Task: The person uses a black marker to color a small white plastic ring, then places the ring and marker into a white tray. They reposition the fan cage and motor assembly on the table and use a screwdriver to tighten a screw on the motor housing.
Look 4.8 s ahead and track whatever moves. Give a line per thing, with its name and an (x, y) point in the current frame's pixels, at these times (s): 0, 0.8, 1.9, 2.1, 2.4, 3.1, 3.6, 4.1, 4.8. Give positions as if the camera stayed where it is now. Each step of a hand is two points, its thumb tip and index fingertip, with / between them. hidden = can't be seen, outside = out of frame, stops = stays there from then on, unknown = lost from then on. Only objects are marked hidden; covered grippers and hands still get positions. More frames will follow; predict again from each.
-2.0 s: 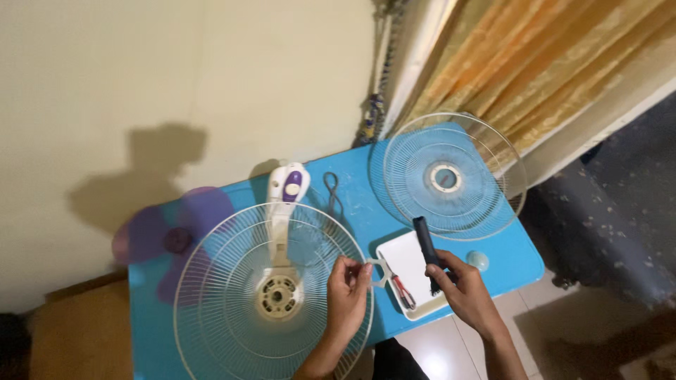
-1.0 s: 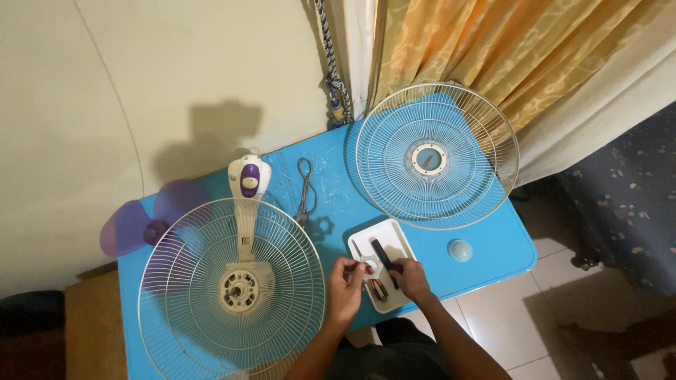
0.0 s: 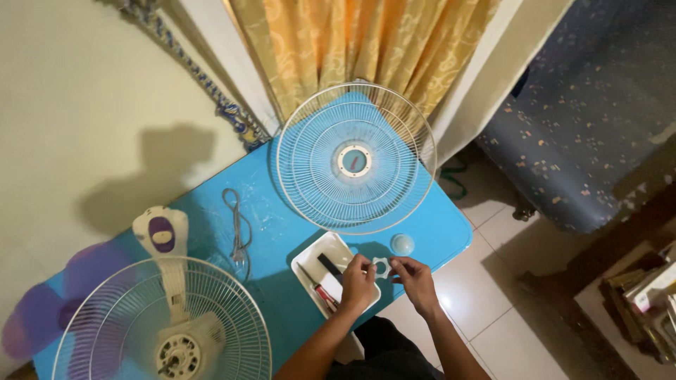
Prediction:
small white plastic ring nut: (380, 268) (393, 263) (415, 241) (419, 237) stops
white wire rear fan cage with slotted hub: (177, 357) (177, 357) (177, 357) (177, 357) (177, 357) (212, 322) (213, 321) (206, 326) (194, 337)
left hand: (376, 264)/(370, 264) (388, 260)/(392, 250) (292, 308)/(289, 291) (214, 338)/(208, 322) outside/(108, 375) outside outside outside outside
right hand: (394, 261)/(389, 259) (401, 261)/(404, 256) (361, 263)/(362, 253) (317, 279)/(319, 262) (245, 308)/(244, 282) (211, 306)/(196, 272) (218, 295)/(202, 258) (216, 293)/(199, 258) (204, 302)/(196, 265)

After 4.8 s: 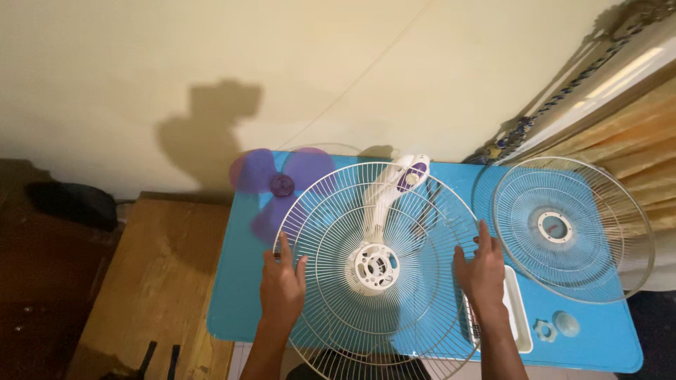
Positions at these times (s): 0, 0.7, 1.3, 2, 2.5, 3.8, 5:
white wire rear fan cage with slotted hub: (376, 267) (416, 267) (469, 280) (494, 286) (501, 282) (517, 262) (523, 245)
left hand: (304, 256)/(280, 234) (348, 254)/(325, 225) (431, 258)/(409, 230) (487, 263)/(466, 235) (502, 255)/(482, 228) (527, 208)/(515, 188) (520, 219)/(521, 198)
right hand: (458, 249)/(484, 221) (544, 262)/(555, 247) (628, 297)/(627, 281) (629, 287)/(619, 281) (632, 280)/(626, 274) (657, 270)/(666, 263) (636, 278)/(647, 261)

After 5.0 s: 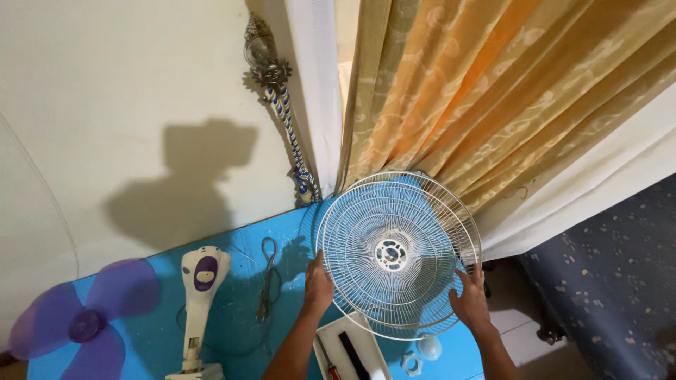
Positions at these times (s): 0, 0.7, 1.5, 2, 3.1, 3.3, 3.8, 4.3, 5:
white wire rear fan cage with slotted hub: (391, 253) (407, 244) stops
white and purple fan motor assembly: (195, 329) (195, 329) (181, 331) (180, 329) (204, 337) (207, 343) (217, 360) (229, 377) outside
left hand: (325, 270)/(319, 245) (298, 318)/(279, 292) outside outside outside outside outside outside outside/(97, 371)
right hand: (450, 288)/(456, 264) (395, 299)/(402, 271) (198, 362)/(204, 327) (118, 377)/(142, 358) outside/(149, 371) outside outside outside outside

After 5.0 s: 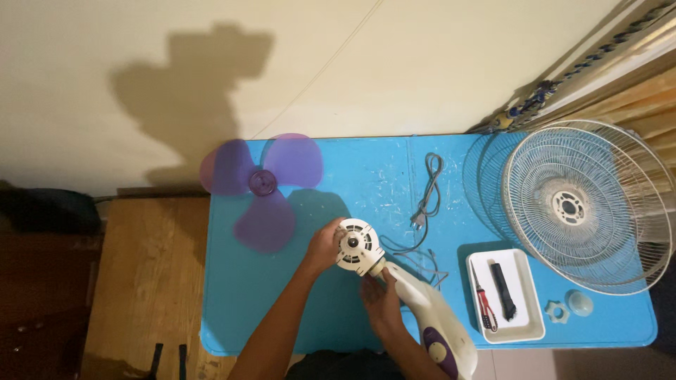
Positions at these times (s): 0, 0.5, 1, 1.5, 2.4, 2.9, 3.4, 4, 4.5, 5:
white and purple fan motor assembly: (404, 285) (389, 292) (388, 288) (383, 284) (383, 274) (390, 269) (396, 272) (403, 270) (389, 254) (381, 243)
left hand: (345, 229)/(345, 218) (352, 219)/(356, 210) (369, 213)/(374, 205) (370, 201)/(368, 183) (378, 319)/(377, 295) (390, 336)/(383, 302) (397, 353)/(391, 307) (404, 321)/(395, 284) (364, 280)/(361, 257) (359, 257)/(356, 235)
right hand: (387, 269)/(370, 267) (375, 289)/(379, 277) (378, 300)/(398, 269) (373, 284)/(391, 259) (377, 273)/(390, 246) (387, 284)/(399, 257) (400, 290)/(404, 263) (417, 285)/(407, 265) (416, 278)/(408, 261) (416, 285)/(410, 263)

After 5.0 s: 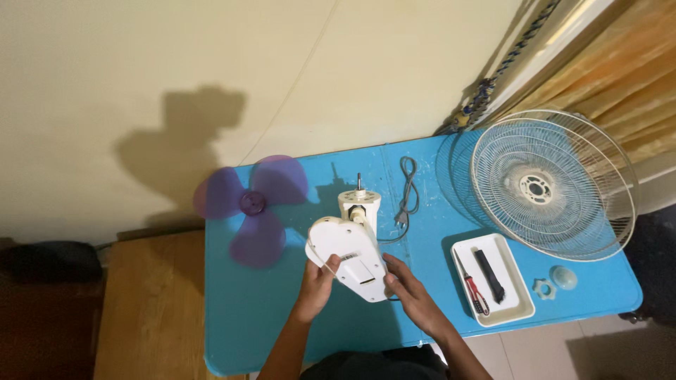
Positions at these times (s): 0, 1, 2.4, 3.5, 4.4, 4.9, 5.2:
white and purple fan motor assembly: (355, 241) (350, 238) (349, 267) (347, 288) (351, 287) stops
red-handled screwdriver: (470, 283) (470, 274) (426, 263) (368, 274) (371, 279) (373, 284) (377, 286)
left hand: (336, 255)/(332, 236) (332, 263)/(328, 241) (311, 288)/(314, 271) (295, 350)/(301, 360) (363, 293)/(356, 278) stops
right hand: (389, 273)/(385, 257) (477, 284)/(484, 275) (424, 271)/(420, 268) (344, 296)/(352, 281) (348, 302)/(356, 285) (352, 305)/(362, 283) (354, 309)/(365, 291)

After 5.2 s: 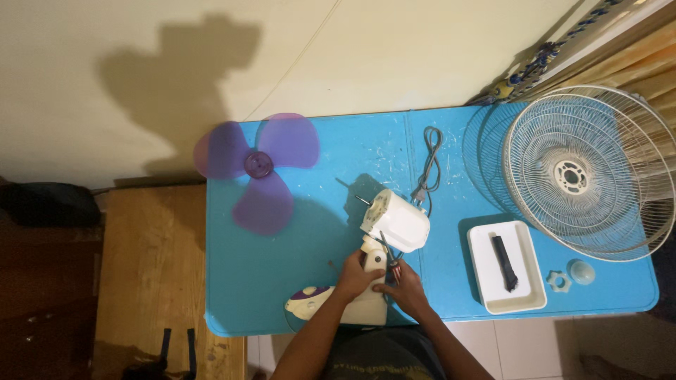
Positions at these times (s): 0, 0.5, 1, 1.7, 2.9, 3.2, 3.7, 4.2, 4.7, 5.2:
red-handled screwdriver: (394, 263) (411, 279) (406, 274) (400, 270) (388, 268) (389, 267) (387, 271) (378, 269) stops
right hand: (372, 287)/(384, 269) (417, 293)/(415, 282) (414, 286)/(416, 272) (407, 281)/(410, 273) (385, 269)/(403, 276) (388, 272)/(405, 276) (385, 273)/(403, 277) (392, 277)/(395, 279) (377, 275)/(395, 264) (396, 278)/(393, 275)

